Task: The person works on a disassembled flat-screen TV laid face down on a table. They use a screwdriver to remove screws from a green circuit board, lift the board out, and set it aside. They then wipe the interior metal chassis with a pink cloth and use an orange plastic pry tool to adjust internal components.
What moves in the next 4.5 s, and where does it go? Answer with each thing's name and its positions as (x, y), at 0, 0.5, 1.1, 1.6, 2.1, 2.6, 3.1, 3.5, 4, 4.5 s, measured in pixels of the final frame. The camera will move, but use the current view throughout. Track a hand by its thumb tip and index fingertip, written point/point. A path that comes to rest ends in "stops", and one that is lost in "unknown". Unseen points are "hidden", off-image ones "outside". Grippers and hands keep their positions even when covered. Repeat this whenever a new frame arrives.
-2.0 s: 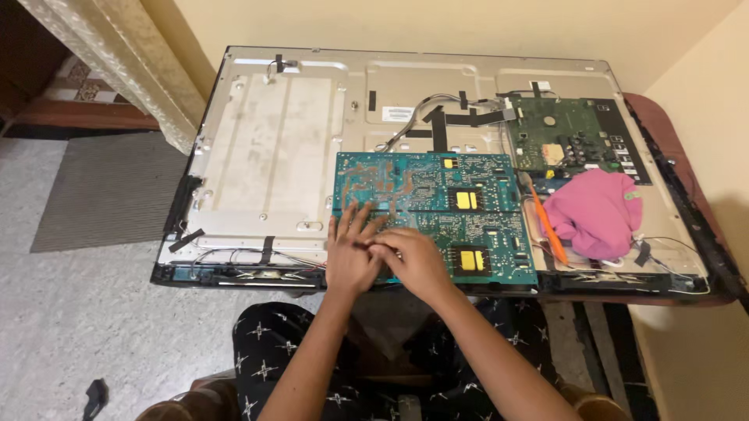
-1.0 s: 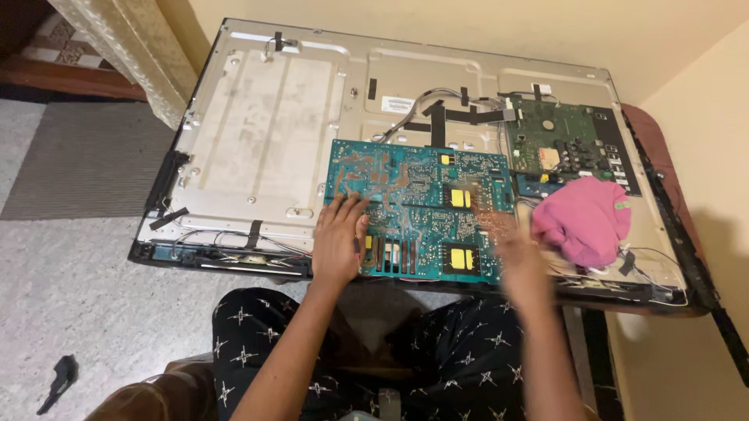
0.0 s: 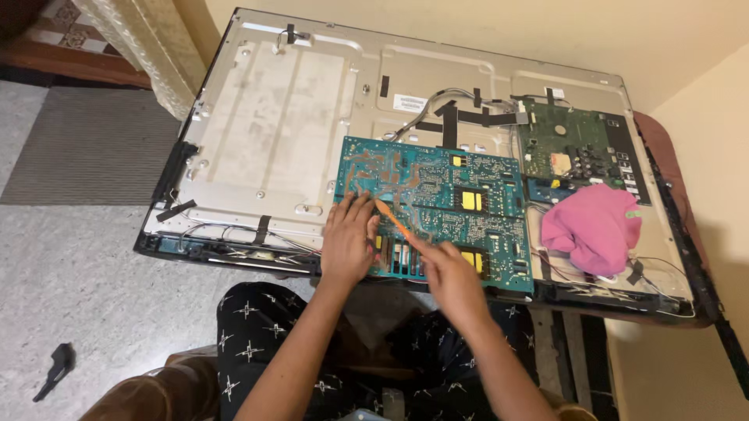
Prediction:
orange toothbrush: (404, 232) (407, 246) (477, 241) (497, 255) (533, 264) (462, 202) (480, 185) (440, 176) (395, 187) (429, 206)
thin metal tool with red handle: (379, 260) (382, 261) (383, 261) (385, 262) (382, 263) (387, 271) (394, 273) (389, 273) stops
right hand: (440, 261)/(421, 237) (438, 274)/(422, 249) (489, 268)/(483, 248) (507, 286)/(509, 265) (539, 290)/(540, 271) (470, 232)/(462, 209) (489, 203)/(479, 171) (462, 210)/(442, 173) (411, 213)/(403, 193) (444, 239)/(428, 210)

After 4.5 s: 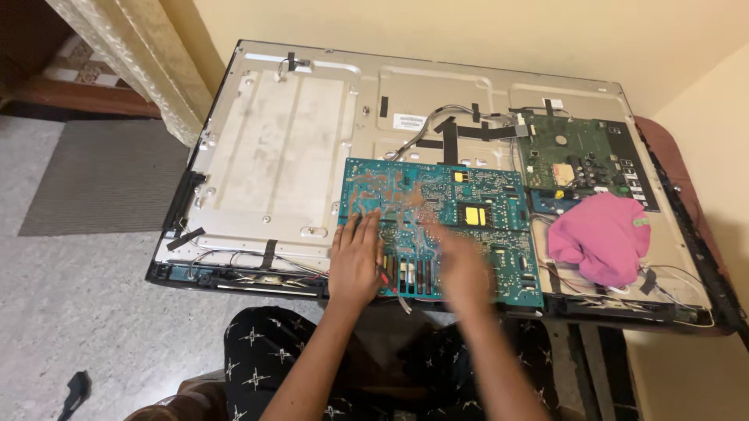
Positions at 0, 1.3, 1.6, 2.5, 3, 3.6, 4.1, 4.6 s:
teal circuit board: (434, 230) (434, 230) (434, 230) (434, 230) (433, 233) (428, 228) (411, 219) (419, 213)
orange toothbrush: (431, 225) (418, 261) (545, 238) (554, 250) stops
thin metal tool with red handle: (394, 291) (395, 291) (390, 292) hidden hidden (528, 313) (430, 324) hidden
left hand: (378, 243)/(374, 210) (376, 250)/(373, 213) (370, 245)/(368, 212) (391, 253)/(378, 217) (350, 224)/(326, 208) (389, 142)/(372, 121) (436, 153)/(428, 126) (460, 228)/(445, 196)
right hand: (449, 255)/(431, 226) (440, 290)/(426, 262) (546, 264)/(545, 248) (401, 294)/(392, 262) (538, 243)/(540, 243) (497, 332)/(503, 330) (398, 346)/(407, 328) (523, 270)/(512, 258)

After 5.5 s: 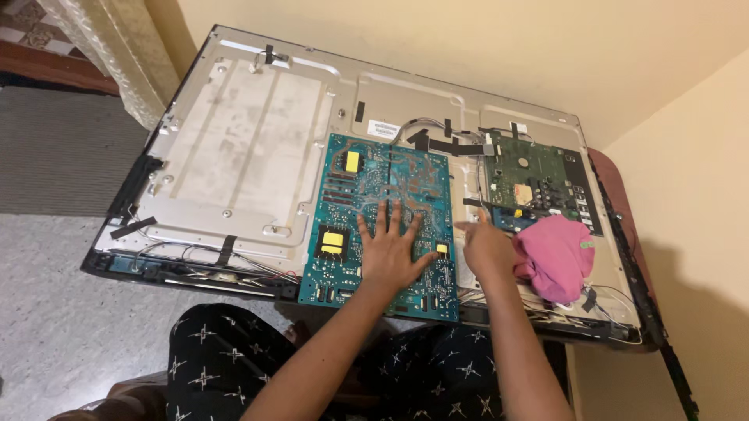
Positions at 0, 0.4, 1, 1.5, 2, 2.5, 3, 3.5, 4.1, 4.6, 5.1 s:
right hand: (468, 229)/(454, 223) (473, 238)/(455, 227) (473, 232)/(460, 225) (467, 232)/(458, 227) (469, 229)/(462, 225) (459, 227)/(452, 227) (463, 221)/(455, 222) (459, 232)/(450, 230) (460, 228)/(453, 226) stops

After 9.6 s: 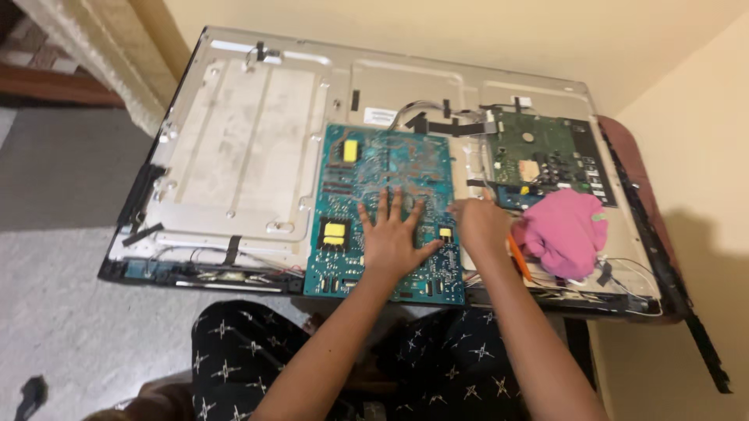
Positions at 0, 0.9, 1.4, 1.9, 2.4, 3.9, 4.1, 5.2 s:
orange toothbrush: (516, 250) (461, 250) (446, 250) (471, 243) (486, 235) (492, 244) stops
thin metal tool with red handle: (452, 208) hidden hidden hidden hidden hidden (455, 170) (452, 161)
left hand: (440, 244)/(419, 199) (444, 245)/(420, 201) (443, 246)/(421, 201) (444, 248)/(409, 193) (444, 246)/(407, 193) (443, 241)/(422, 203) (445, 231)/(420, 200) (443, 218)/(424, 180)
right hand: (459, 214)/(450, 212) (466, 269)/(464, 256) (461, 277)/(458, 262) (477, 253)/(470, 239) (481, 255)/(482, 238) (482, 186)/(473, 172) (471, 180)/(454, 169) (458, 152)/(456, 160)

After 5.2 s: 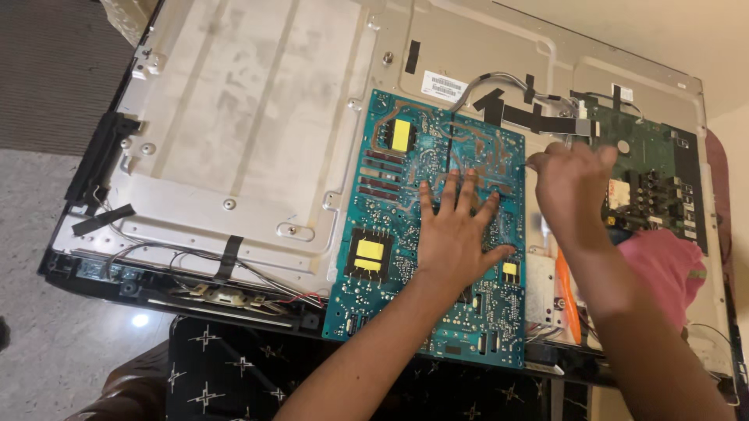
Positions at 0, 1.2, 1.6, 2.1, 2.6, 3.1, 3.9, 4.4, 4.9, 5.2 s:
thin metal tool with red handle: (529, 164) (529, 168) (534, 165) (534, 179) (535, 190) (535, 169) (535, 192) (535, 174) (535, 154) (529, 159)
right hand: (541, 155)/(534, 163) (547, 163)/(533, 168) (548, 160)/(536, 165) (544, 182)/(534, 182) (549, 186)/(534, 189) (551, 172)/(537, 174) (548, 201)/(536, 200) (549, 182)/(536, 176) (548, 157)/(538, 153) (547, 157)/(533, 149)

